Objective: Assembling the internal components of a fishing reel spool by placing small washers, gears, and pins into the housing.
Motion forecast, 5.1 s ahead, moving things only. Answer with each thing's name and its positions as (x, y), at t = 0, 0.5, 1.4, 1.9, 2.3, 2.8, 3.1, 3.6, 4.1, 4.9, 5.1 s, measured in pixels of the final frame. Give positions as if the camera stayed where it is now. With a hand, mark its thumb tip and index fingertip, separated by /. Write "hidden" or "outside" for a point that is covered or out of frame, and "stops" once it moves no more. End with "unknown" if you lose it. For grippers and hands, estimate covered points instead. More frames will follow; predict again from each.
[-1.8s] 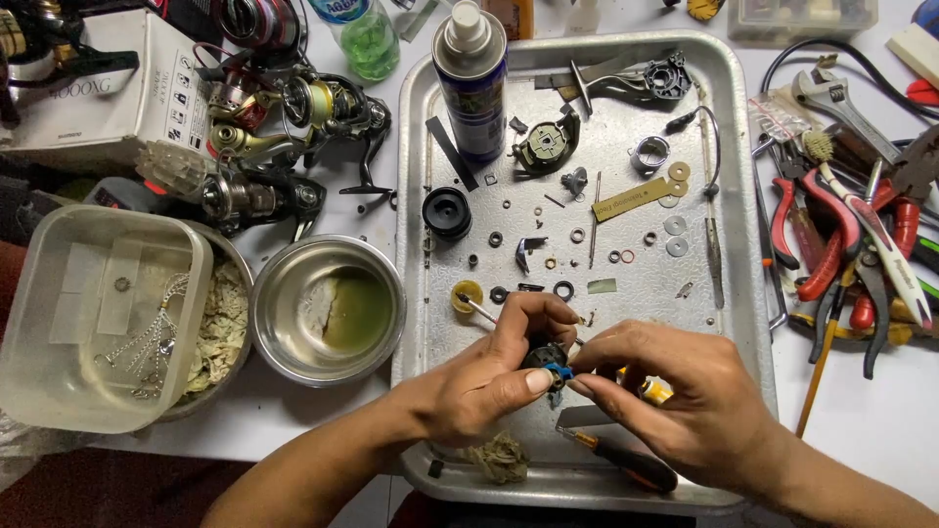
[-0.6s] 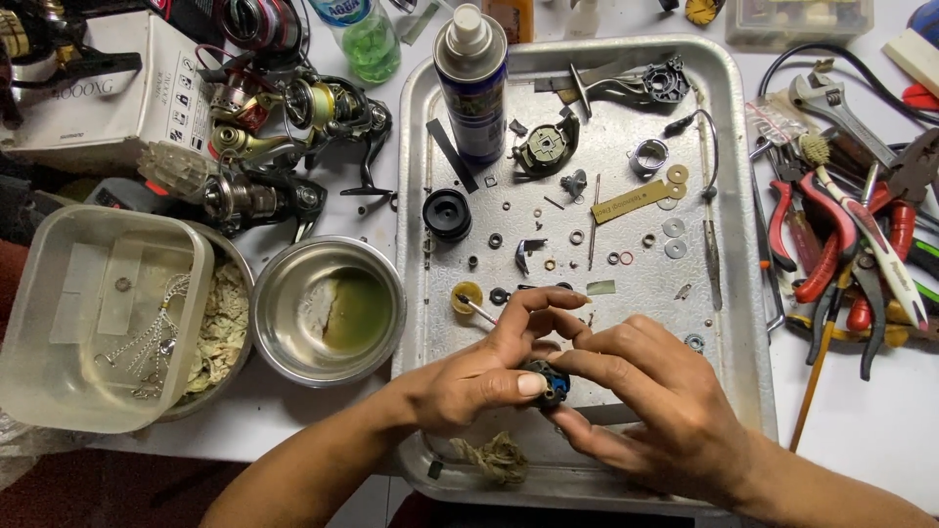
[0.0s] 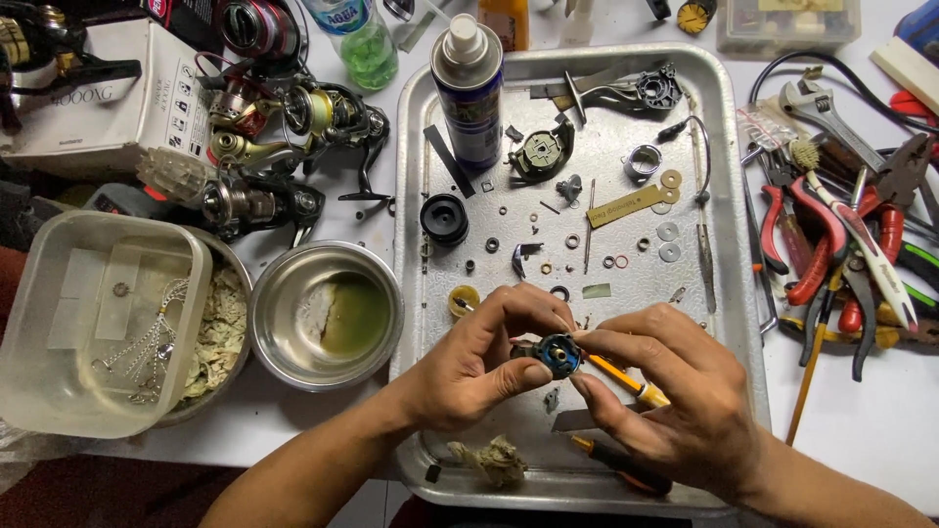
dark reel body housing with blue insert: (555, 355) (556, 362) (540, 335) (548, 346) (557, 355) (559, 353) (560, 348) (552, 344) (549, 352) (541, 347) (542, 345)
left hand: (542, 369)/(557, 329) (539, 374)/(561, 337) (519, 346)/(543, 311) (528, 353)/(557, 323) (529, 349)/(578, 336) (538, 359)/(596, 332) (551, 387)/(594, 326) (552, 384)/(576, 327) (545, 391)/(576, 334) (544, 383)/(565, 330) (558, 380)/(560, 325)
right hand: (578, 374)/(578, 338) (580, 380)/(588, 353) (573, 396)/(562, 358) (583, 384)/(589, 355) (574, 389)/(589, 364) (570, 379)/(595, 351) (579, 380)/(594, 355) (567, 390)/(593, 360) (563, 388)/(571, 363) (570, 374)/(576, 342) (574, 376)/(591, 347)

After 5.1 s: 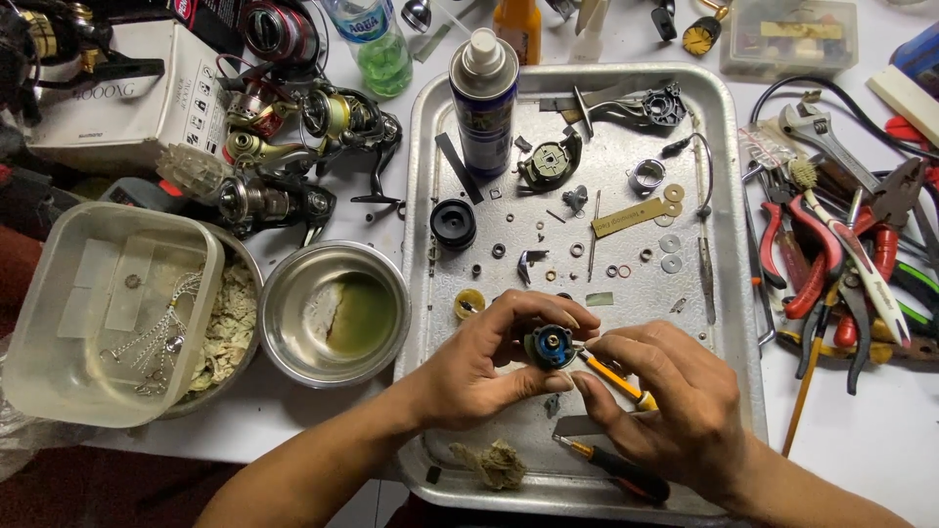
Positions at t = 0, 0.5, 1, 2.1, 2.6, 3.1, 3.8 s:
dark reel body housing with blue insert: (550, 346) (555, 356) (550, 351) (555, 355) (549, 361) (524, 338) (500, 299)
left hand: (565, 380)/(569, 327) (569, 392)/(573, 334) (565, 383)/(564, 330) (558, 382)/(572, 334) (566, 394)/(569, 344) (544, 363)/(545, 328) (516, 320)/(520, 289)
right hand: (581, 377)/(598, 349) (584, 368)/(588, 343) (580, 383)/(581, 354) (577, 374)/(578, 362) (580, 392)/(583, 364) (680, 258)/(706, 256) (646, 261)/(663, 260)

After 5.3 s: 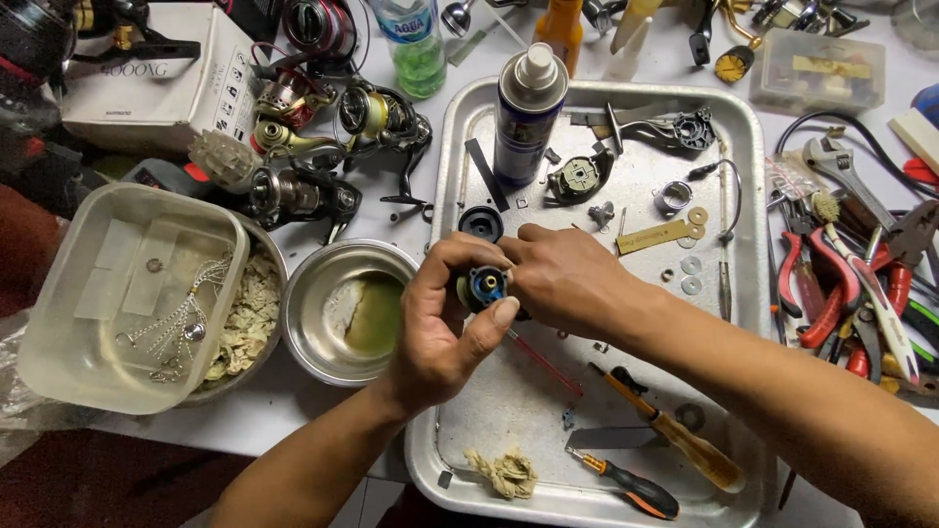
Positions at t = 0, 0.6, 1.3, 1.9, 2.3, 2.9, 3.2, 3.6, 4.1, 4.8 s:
dark reel body housing with blue insert: (486, 286) (538, 346) (552, 347) (551, 343) (552, 346) (552, 346) (552, 348) (555, 350) (551, 354) (554, 359)
left hand: (508, 301)/(498, 263) (566, 368)/(559, 320) (567, 369)/(569, 324) (567, 361)/(566, 317) (568, 365)/(570, 320) (566, 367)/(568, 317) (566, 367)/(569, 323) (567, 369)/(569, 322) (566, 380)/(577, 334) (575, 384)/(589, 343)
right hand: (521, 283)/(521, 285) (597, 377)/(595, 353) (586, 373)/(594, 348) (590, 366)/(583, 341) (586, 369)/(589, 340) (592, 372)/(585, 343) (592, 372)/(579, 343) (592, 367)/(592, 353) (587, 379)/(588, 356) (597, 386)/(589, 362)

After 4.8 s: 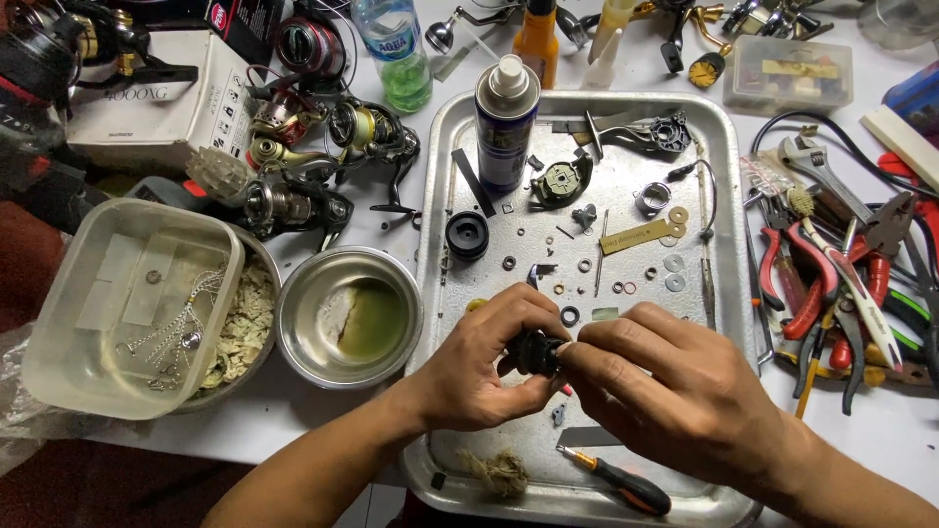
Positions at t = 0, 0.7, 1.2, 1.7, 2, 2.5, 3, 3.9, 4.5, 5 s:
left hand: (555, 376)/(566, 335) (556, 379)/(565, 335) (555, 376)/(565, 335) (556, 379)/(564, 337) (553, 379)/(564, 334) (553, 377)/(564, 335) (554, 380)/(563, 340) (554, 371)/(563, 333) (550, 378)/(562, 341) (551, 384)/(559, 353)

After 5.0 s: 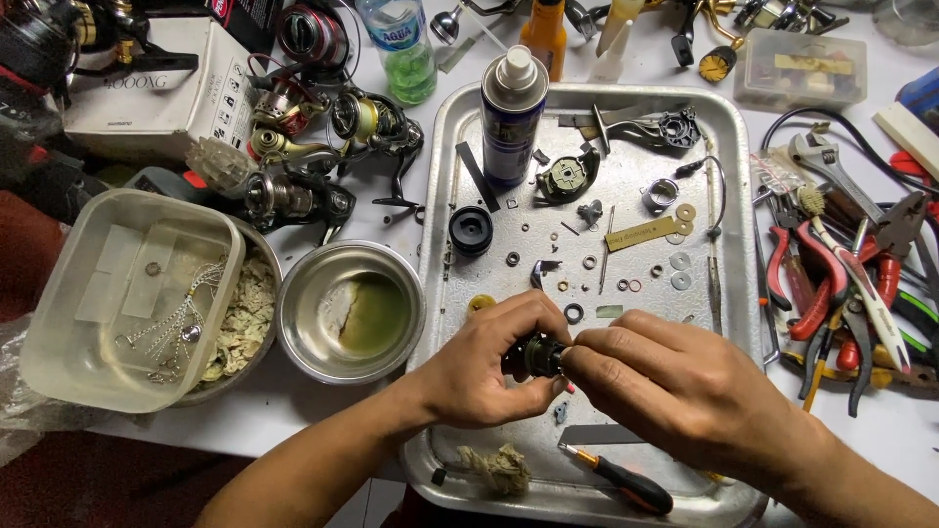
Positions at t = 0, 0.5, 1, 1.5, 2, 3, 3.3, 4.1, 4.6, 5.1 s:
dark reel body housing with blue insert: (534, 356) (535, 358) (535, 356) (533, 354) (531, 353) (542, 361) (548, 367) (555, 359) (549, 355) (539, 355)
small metal bearing ring: (554, 358) (550, 364) (546, 370) (543, 376) (540, 369) (558, 360) hidden hidden (562, 364) (551, 373)
left hand: (554, 383)/(563, 352) (559, 386)/(563, 353) (533, 377)/(559, 350) (528, 383)/(553, 340) (528, 378)/(544, 338) (552, 395)/(557, 338) (562, 404)/(572, 342) (569, 391)/(570, 342) (547, 380)/(556, 336) (537, 379)/(553, 335)
right hand: (578, 386)/(569, 357) (579, 382)/(567, 355) (576, 373)/(588, 380) (553, 381)/(574, 378) (548, 375)/(570, 360) (586, 382)/(563, 347) (590, 376)/(583, 357) (587, 372)/(593, 364) (578, 361)/(576, 359) (564, 379)/(575, 364)

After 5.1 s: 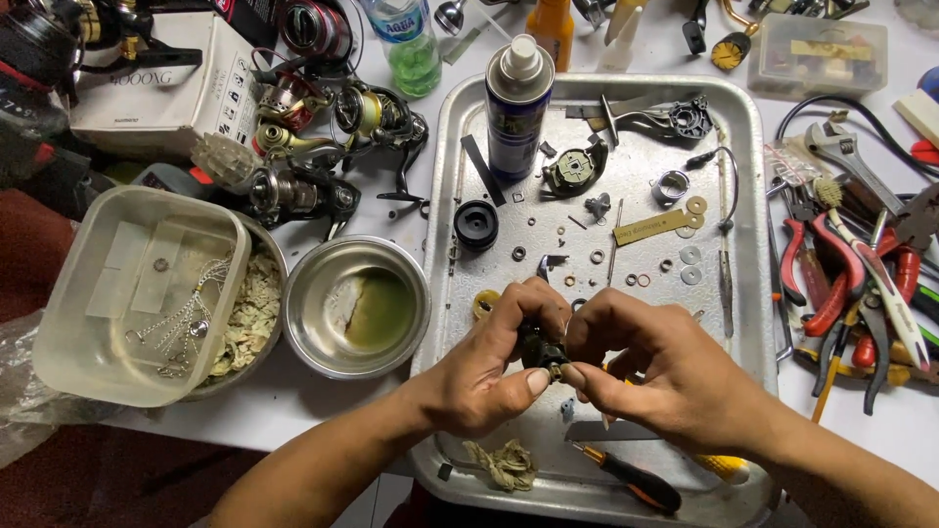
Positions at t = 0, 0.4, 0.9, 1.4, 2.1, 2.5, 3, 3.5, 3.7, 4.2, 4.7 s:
dark reel body housing with blue insert: (543, 352) (538, 352) (538, 353) (542, 350) (571, 375) (572, 381) (558, 360) (565, 366) (565, 371) (563, 371) (558, 368)
small metal bearing ring: (555, 370) (550, 369) (549, 375) (553, 368) (579, 371) (577, 368) (561, 329) stops
left hand: (540, 376)/(557, 331) (538, 379)/(554, 334) (530, 385)/(549, 333) (538, 379)/(553, 334) (573, 422)/(568, 343) (566, 428)/(566, 350) (555, 399)/(538, 318) (561, 439)/(543, 328) (561, 450)/(544, 339) (557, 441)/(540, 332) (554, 416)/(536, 329)
right hand: (568, 375)/(580, 360) (561, 369)/(577, 358) (562, 377)/(577, 363) (564, 373)/(578, 352) (609, 363)/(605, 367) (612, 393)/(601, 368) (561, 439)/(580, 343) (561, 415)/(584, 337) stops

